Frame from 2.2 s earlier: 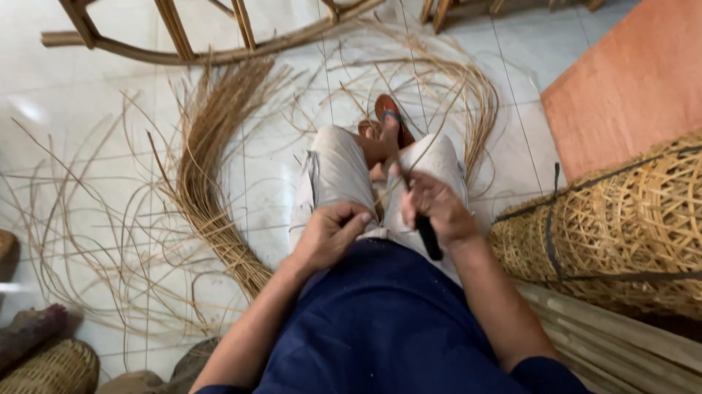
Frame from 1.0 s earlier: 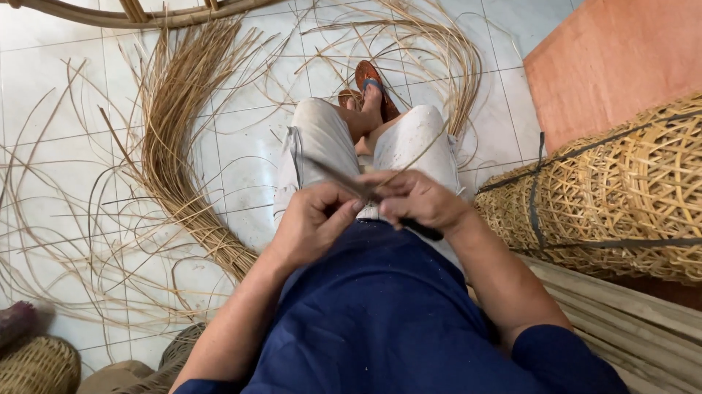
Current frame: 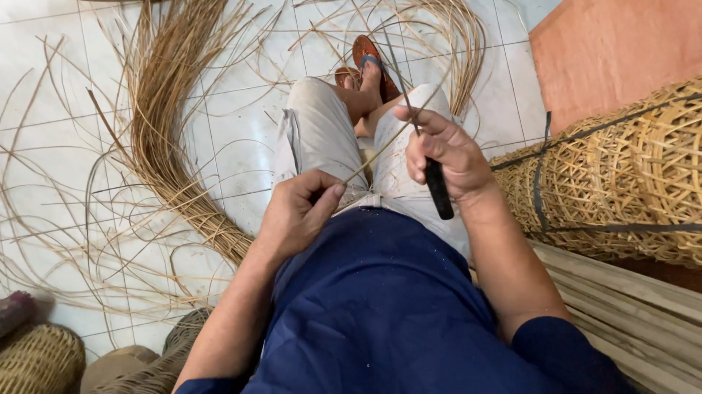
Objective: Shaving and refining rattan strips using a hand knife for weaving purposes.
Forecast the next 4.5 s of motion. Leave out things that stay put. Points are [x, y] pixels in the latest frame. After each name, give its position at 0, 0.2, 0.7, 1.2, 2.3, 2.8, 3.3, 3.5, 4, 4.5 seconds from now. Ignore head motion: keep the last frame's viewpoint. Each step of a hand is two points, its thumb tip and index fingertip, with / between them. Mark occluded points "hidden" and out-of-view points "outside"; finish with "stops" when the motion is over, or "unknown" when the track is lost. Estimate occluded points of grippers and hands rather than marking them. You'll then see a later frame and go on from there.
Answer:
black-handled knife: [421, 142] [357, 190] [417, 157] [406, 170] [405, 130] [375, 155] [352, 172] [352, 175] [358, 177] [358, 179]
thin rattan strip: [410, 121] [403, 146] [406, 127] [392, 127] [416, 101] [397, 114] [385, 118] [382, 118] [392, 123] [393, 127]
left hand: [338, 187]/[344, 190] [356, 183]/[359, 197] [349, 190]/[350, 203] [359, 193]/[353, 192] [341, 181]/[344, 194] [332, 191]/[338, 175] [361, 172]/[365, 179] [353, 175]/[357, 182] [367, 178]/[368, 187] [369, 181]/[370, 183]
right hand: [419, 142]/[400, 110] [361, 204]/[337, 168] [412, 156]/[393, 121] [411, 153]/[378, 131] [407, 145]/[393, 109] [377, 169]/[363, 136] [354, 185]/[344, 144] [355, 189]/[348, 145] [356, 192]/[346, 142] [358, 191]/[344, 140]

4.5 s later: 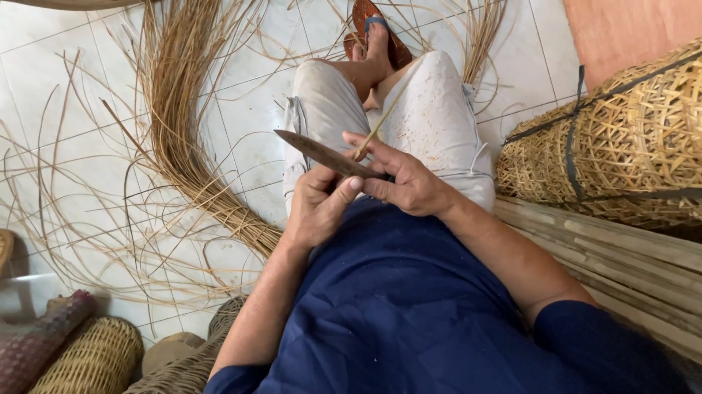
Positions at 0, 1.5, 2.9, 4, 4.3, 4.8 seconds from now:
black-handled knife: [358, 170] [356, 168] [366, 167] [396, 150] [388, 154] [404, 138]
thin rattan strip: [388, 111] [368, 99] [407, 121] [395, 112] [390, 118] [388, 124]
left hand: [367, 172]/[369, 174] [349, 164]/[362, 168] [364, 169]/[368, 172] [353, 172]/[359, 185] [361, 173]/[358, 170] [355, 177]/[356, 186]
right hand: [358, 182]/[338, 130] [364, 180]/[356, 145] [385, 179]/[364, 150] [396, 160]/[373, 123] [384, 155]/[365, 139] [402, 137]/[381, 121]

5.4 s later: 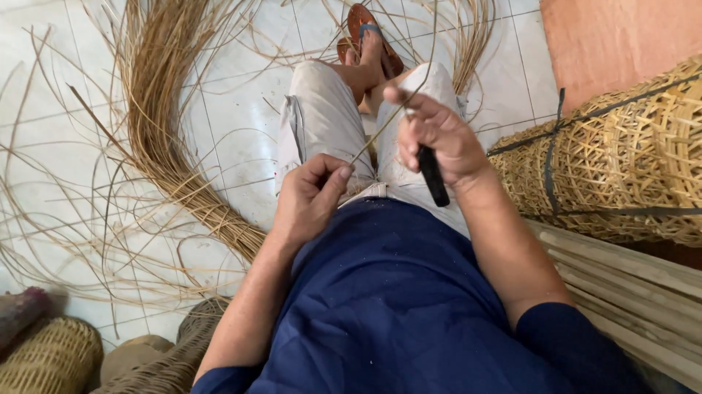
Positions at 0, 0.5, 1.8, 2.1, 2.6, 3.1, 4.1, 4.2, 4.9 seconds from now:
black-handled knife: [419, 139] [373, 155] [370, 169] [369, 170] [364, 170] [363, 172] [373, 171] [402, 162] [358, 177]
thin rattan strip: [403, 106] [379, 114] [391, 120] [409, 119] [401, 117] [394, 115] [392, 127] [387, 123] [391, 117]
left hand: [348, 169]/[351, 176] [362, 178]/[363, 189] [380, 190]/[379, 188] [386, 172]/[389, 185] [378, 168]/[384, 181] [383, 170]/[380, 180] [374, 178]/[370, 170] [370, 173]/[377, 165] [352, 188]/[358, 200]
right hand: [411, 127]/[391, 92] [375, 167]/[357, 128] [376, 184]/[364, 139] [374, 189]/[360, 139] [372, 185]/[363, 136] [372, 186]/[361, 139] [380, 181]/[367, 138] [402, 163]/[388, 130] [367, 193]/[344, 153]

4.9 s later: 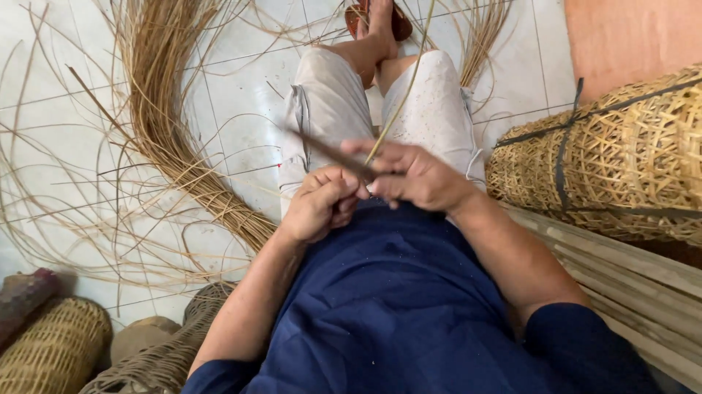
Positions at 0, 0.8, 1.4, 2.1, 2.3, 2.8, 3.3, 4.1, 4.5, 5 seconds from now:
black-handled knife: [362, 172] [398, 149] [404, 150] [460, 129] [399, 167] [446, 118] [413, 137] [418, 151] [410, 162] [384, 175]
thin rattan strip: [398, 109] [411, 120] [406, 91] [444, 100] [428, 113] [448, 107] [433, 105] [433, 117] [392, 117] [407, 148]
left hand: [356, 182]/[362, 194] [357, 172]/[359, 168] [362, 150]/[369, 160] [380, 174]/[381, 190] [381, 176]/[383, 190] [383, 184]/[385, 196] [376, 180]/[378, 150] [385, 177]/[388, 169] [369, 171]/[373, 177] [384, 168]/[391, 178]
right hand: [371, 189]/[347, 146] [400, 152]/[388, 138] [405, 149]/[387, 108] [451, 129]/[437, 79] [412, 181]/[393, 147] [447, 135]/[437, 96] [417, 152]/[404, 120] [423, 162]/[410, 132] [411, 160]/[390, 129] [394, 191]/[373, 153]

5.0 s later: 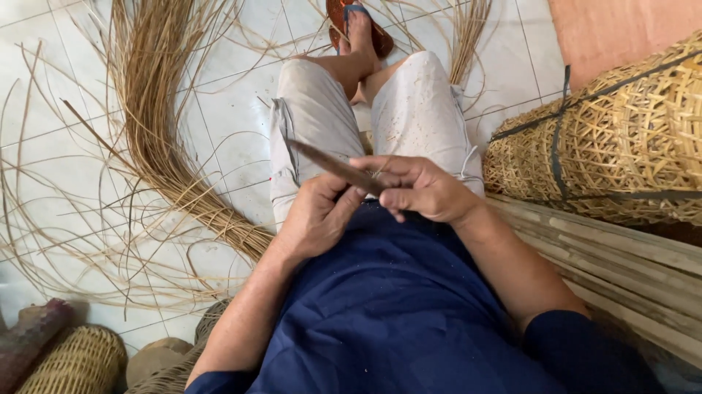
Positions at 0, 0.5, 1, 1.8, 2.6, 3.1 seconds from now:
black-handled knife: [370, 185] [423, 152] [418, 144] [365, 169] [358, 169] [354, 170]
thin rattan strip: [389, 156] [405, 128] [399, 115] [391, 133] [375, 116] [373, 134]
left hand: [368, 179]/[377, 188] [358, 182]/[366, 190] [352, 183]/[360, 193] [351, 182]/[355, 193] [377, 176]/[375, 185] [369, 176]/[371, 183]
right hand: [381, 200]/[357, 164] [413, 148]/[396, 122] [411, 138]/[391, 99] [376, 186]/[355, 145] [367, 187]/[355, 144] [365, 191]/[350, 140]

